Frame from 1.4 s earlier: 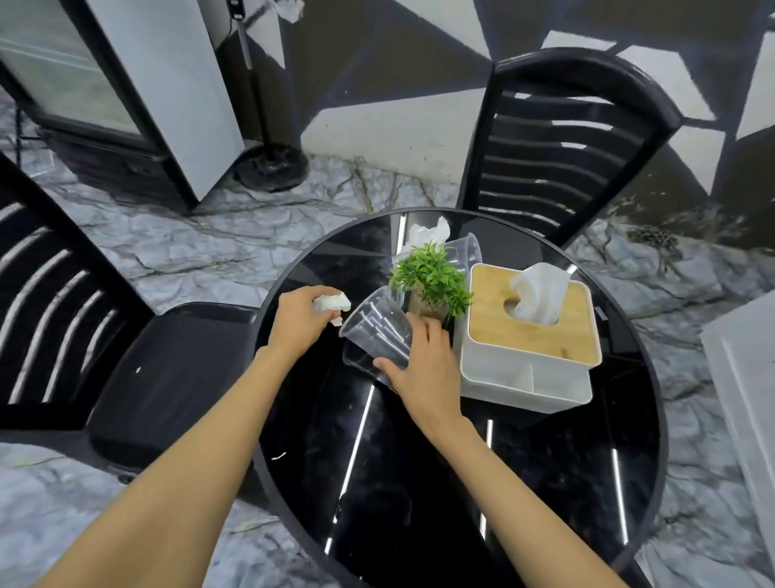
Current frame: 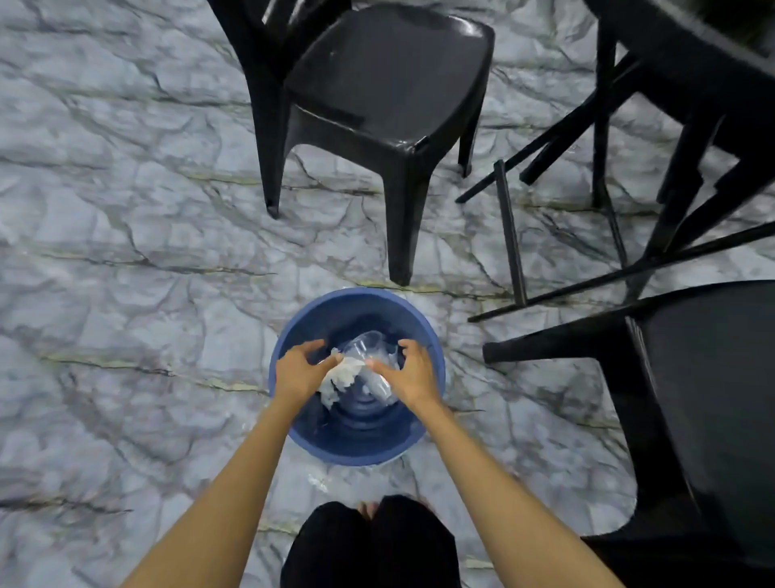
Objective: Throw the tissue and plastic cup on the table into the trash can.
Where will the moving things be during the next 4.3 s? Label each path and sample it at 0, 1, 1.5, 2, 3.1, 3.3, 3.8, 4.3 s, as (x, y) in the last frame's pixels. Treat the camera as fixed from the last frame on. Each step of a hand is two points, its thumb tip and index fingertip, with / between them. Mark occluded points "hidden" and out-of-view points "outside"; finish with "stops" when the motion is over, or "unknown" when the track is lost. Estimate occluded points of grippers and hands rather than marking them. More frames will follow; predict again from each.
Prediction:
small crumpled white tissue: (339, 377) hidden hidden hidden hidden hidden (353, 367) (353, 367)
clear plastic cup: (373, 365) hidden hidden hidden hidden hidden (367, 404) (367, 404)
crumpled white tissue: outside outside outside outside outside outside outside (293, 262)
clear plastic cup: outside outside outside outside outside outside outside (410, 286)
left hand: (342, 355)/(325, 342) outside outside outside outside outside outside (291, 249)/(289, 238)

